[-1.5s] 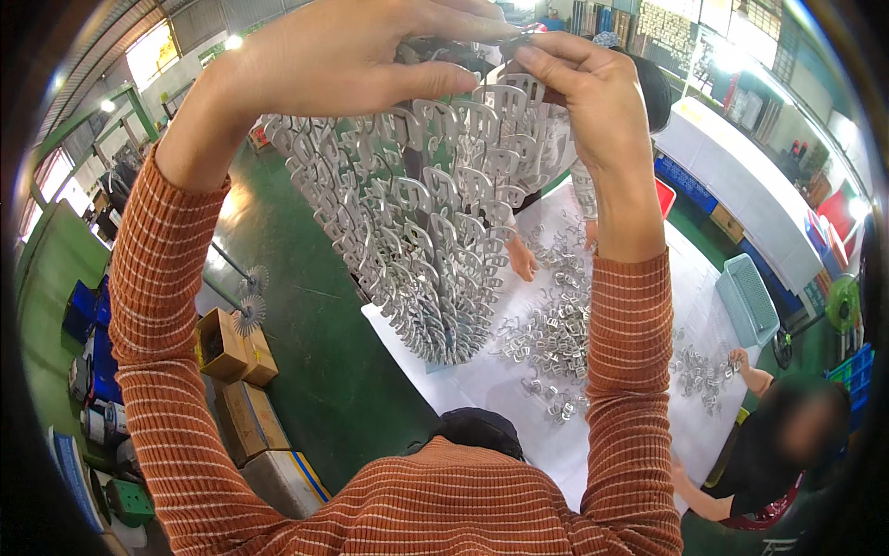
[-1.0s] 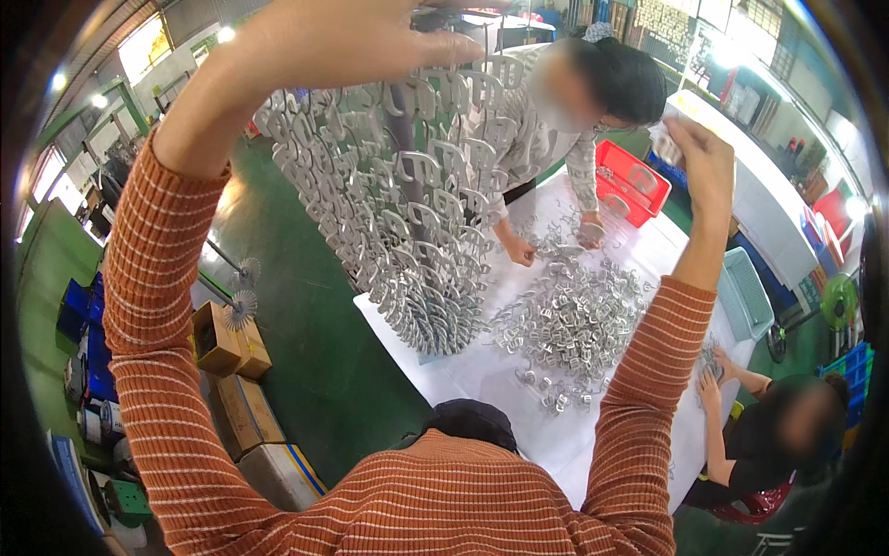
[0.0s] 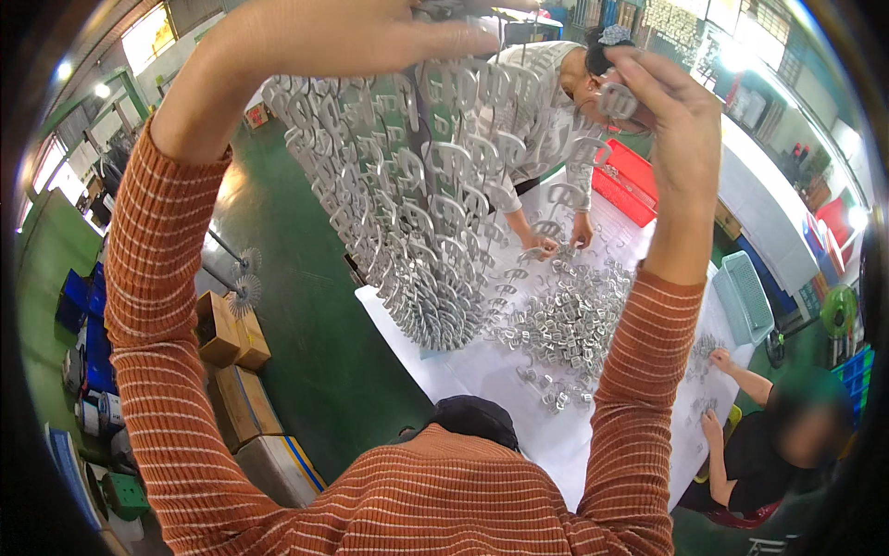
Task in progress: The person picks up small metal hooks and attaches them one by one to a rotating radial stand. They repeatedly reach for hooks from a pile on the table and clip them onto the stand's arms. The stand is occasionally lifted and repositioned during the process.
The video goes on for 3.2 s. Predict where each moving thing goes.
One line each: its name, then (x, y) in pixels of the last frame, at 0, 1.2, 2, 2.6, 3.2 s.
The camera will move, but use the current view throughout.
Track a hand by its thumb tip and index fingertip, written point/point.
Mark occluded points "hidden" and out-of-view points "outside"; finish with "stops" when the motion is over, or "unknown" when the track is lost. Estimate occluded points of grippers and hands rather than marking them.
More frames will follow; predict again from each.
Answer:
string of metal hooks: hidden hidden (504, 183) (638, 262) hidden
left hand: (502, 53)/(536, 5) (461, 44)/outside (465, 50)/outside (484, 36)/outside (479, 59)/(498, 2)
right hand: (625, 63)/(610, 58) (615, 65)/(603, 56) (529, 25)/(516, 18) (666, 100)/(673, 90) (526, 16)/(503, 9)

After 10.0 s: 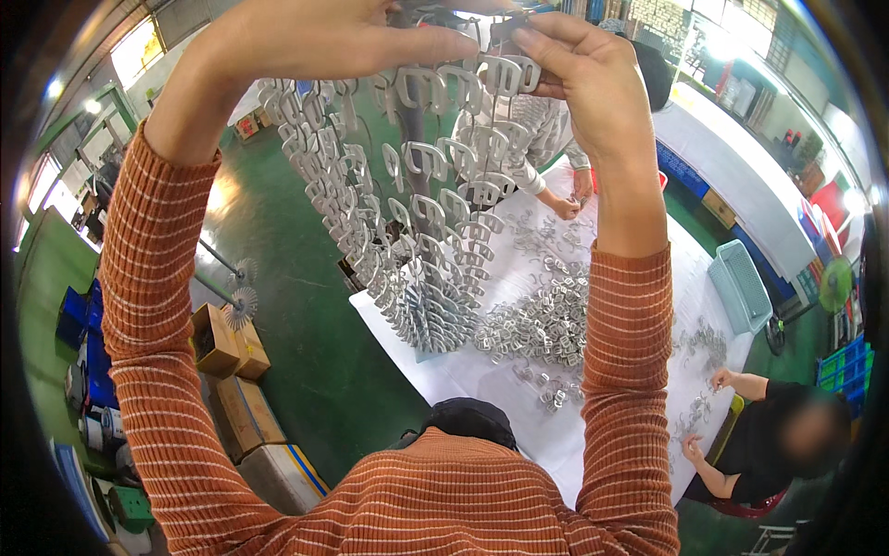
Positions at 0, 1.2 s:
left hand: (466, 58)/(494, 5) (436, 57)/outside
right hand: (523, 36)/(514, 32) (487, 19)/(474, 22)

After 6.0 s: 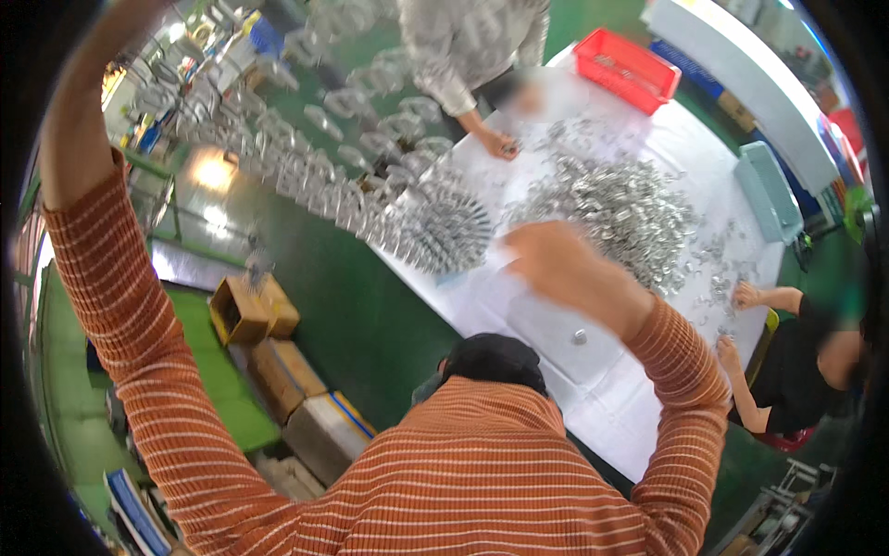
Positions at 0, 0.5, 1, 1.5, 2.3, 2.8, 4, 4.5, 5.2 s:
radial metal rack stand: (350, 132) (348, 117) (314, 103) (309, 98) (337, 112) (305, 98) (316, 93) (306, 95) (306, 102)
string of metal hooks: hidden hidden hidden (414, 57) (521, 99) hidden hidden hidden hidden
string of metal hooks: hidden hidden hidden hidden hidden hidden hidden (418, 52) (659, 111)
right hand: (516, 272)/(515, 261) (284, 354)/(273, 335) unknown

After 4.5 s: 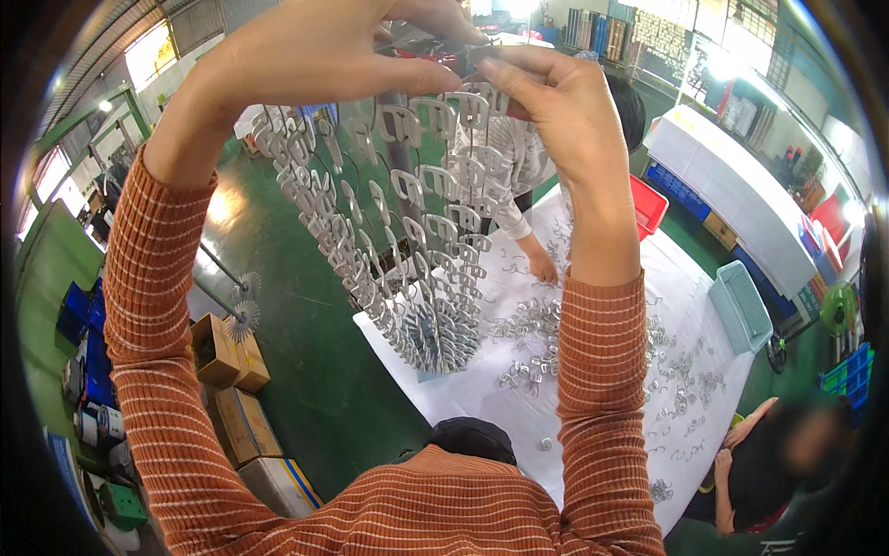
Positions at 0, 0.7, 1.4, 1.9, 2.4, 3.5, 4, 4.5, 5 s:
string of metal hooks: (479, 202) (638, 251) hidden hidden hidden hidden hidden hidden hidden
string of metal hooks: hidden hidden (490, 204) (627, 277) hidden hidden hidden hidden hidden
string of metal hooks: hidden hidden hidden hidden hidden (494, 206) (535, 242) hidden hidden
string of metal hooks: hidden hidden hidden hidden hidden hidden hidden (476, 214) (525, 225)
left hand: (455, 96)/(479, 36) (440, 77)/(469, 20) (448, 105)/(481, 38) (439, 82)/(461, 15) (465, 108)/(490, 39) (484, 100)/(496, 38) (454, 87)/(476, 28) (474, 89)/(481, 37) (449, 96)/(489, 40)
right hand: (489, 65)/(484, 58) (683, 162)/(687, 158) (514, 62)/(509, 55) (650, 139)/(656, 130) (501, 68)/(496, 64) (515, 66)/(503, 57) (614, 96)/(604, 89) (533, 78)/(522, 69) (586, 88)/(573, 81)

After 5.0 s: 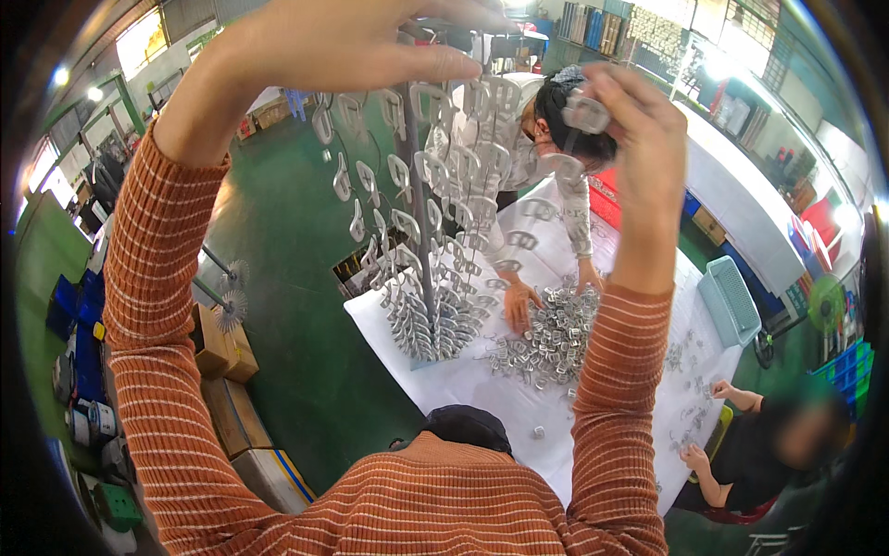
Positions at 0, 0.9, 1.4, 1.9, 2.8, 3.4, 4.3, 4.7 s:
radial metal rack stand: (417, 206) (410, 205) (423, 212) (399, 205) (397, 211) (390, 194) (404, 197) (411, 202)
string of metal hooks: hidden (495, 195) (534, 211) hidden hidden hidden hidden hidden
string of metal hooks: hidden hidden hidden hidden hidden hidden (484, 189) (511, 201)
left hand: (472, 76)/(509, 25) (461, 88)/(498, 29) (502, 89)/(530, 30) (491, 65)/outside (484, 50)/(462, 12) (391, 52)/(489, 15) (408, 43)/(469, 18) (430, 44)/(493, 24)
right hand: (599, 80)/(585, 72) (512, 53)/(503, 50) (590, 68)/(574, 62) (665, 155)/(674, 140) (673, 131)/(675, 128) (499, 47)/(490, 44) (547, 72)/(538, 63) (551, 58)/(543, 51)

